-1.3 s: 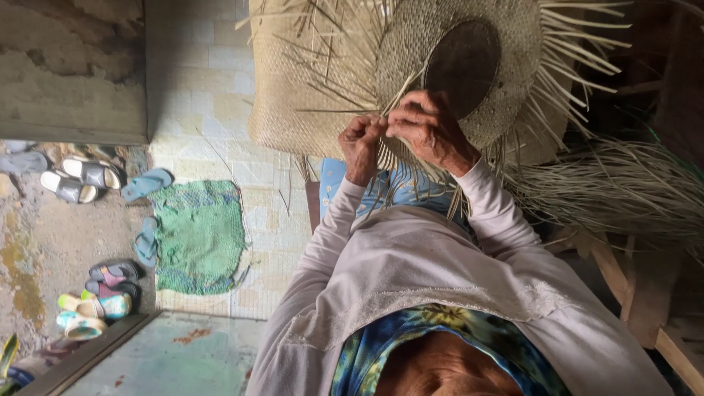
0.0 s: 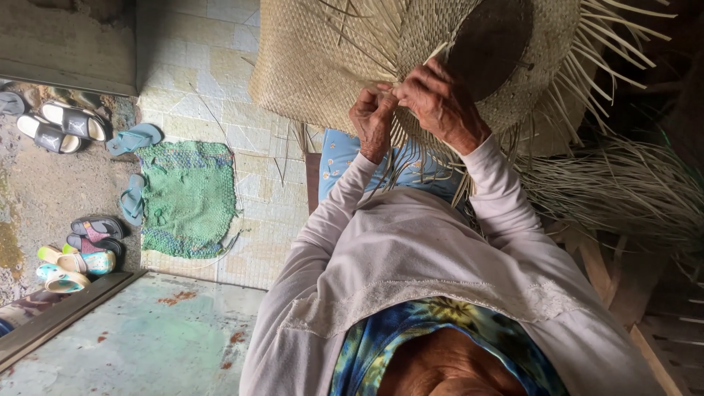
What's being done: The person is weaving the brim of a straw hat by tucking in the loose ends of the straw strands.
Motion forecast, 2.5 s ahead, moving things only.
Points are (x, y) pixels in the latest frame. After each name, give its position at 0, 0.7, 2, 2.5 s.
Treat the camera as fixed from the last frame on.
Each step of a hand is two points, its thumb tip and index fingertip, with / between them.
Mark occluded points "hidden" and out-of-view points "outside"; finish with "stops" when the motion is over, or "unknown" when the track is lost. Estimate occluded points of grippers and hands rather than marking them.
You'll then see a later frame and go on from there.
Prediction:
woven straw hat: (487, 53) (488, 50) (491, 46) (498, 36)
left hand: (396, 92)/(392, 90) (387, 91)/(390, 94) (393, 90)/(384, 104) (390, 93)/(387, 104)
right hand: (396, 96)/(404, 98) (398, 125)/(404, 107) (420, 77)/(415, 70) (405, 81)/(399, 89)

